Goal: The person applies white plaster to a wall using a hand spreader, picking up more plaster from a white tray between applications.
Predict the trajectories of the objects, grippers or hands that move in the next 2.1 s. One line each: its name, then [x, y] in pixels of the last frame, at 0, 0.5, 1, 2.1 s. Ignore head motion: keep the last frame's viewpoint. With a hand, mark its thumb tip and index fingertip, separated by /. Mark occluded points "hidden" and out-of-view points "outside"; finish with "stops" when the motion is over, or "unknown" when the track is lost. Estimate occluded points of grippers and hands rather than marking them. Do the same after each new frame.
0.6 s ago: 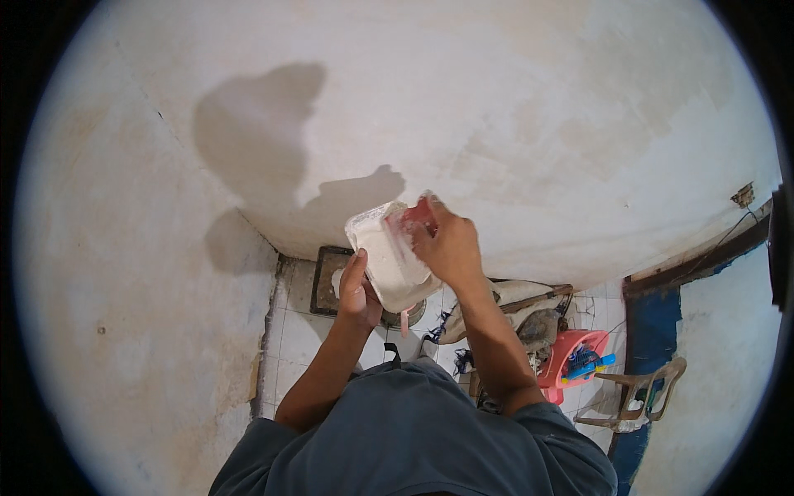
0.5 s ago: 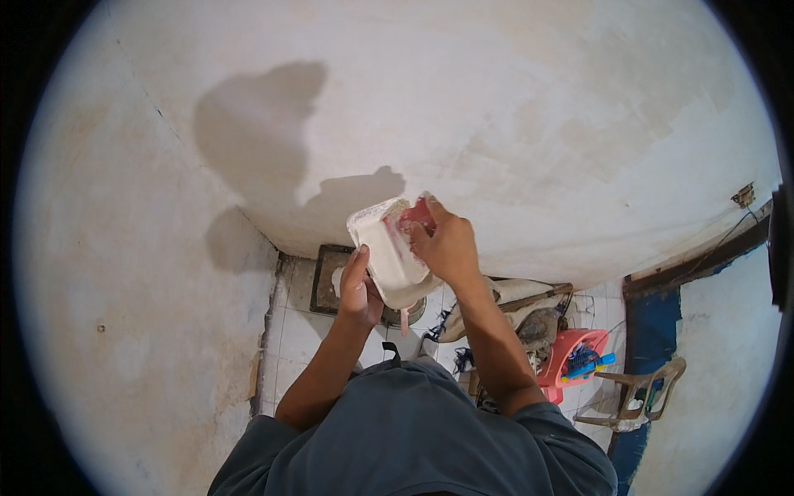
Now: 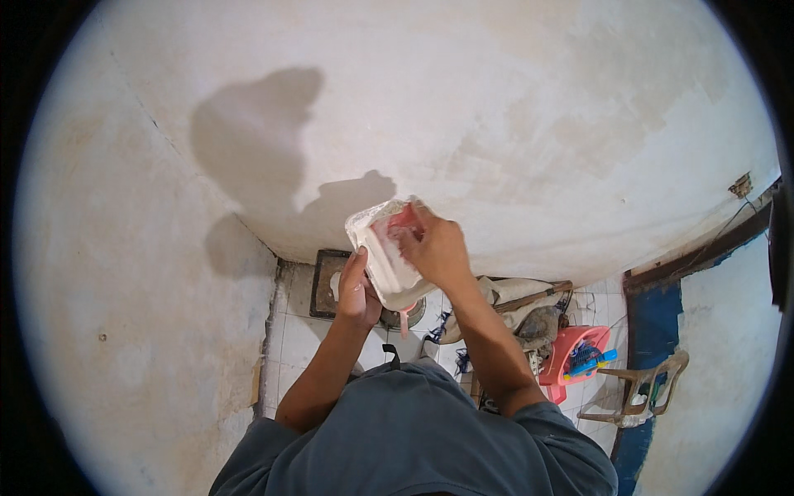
red hand spreader: [397, 231] [396, 229] [375, 236] [414, 221]
right hand: [406, 235]/[416, 203] [405, 232]/[414, 201] [383, 239]/[389, 207] [416, 233]/[421, 195]

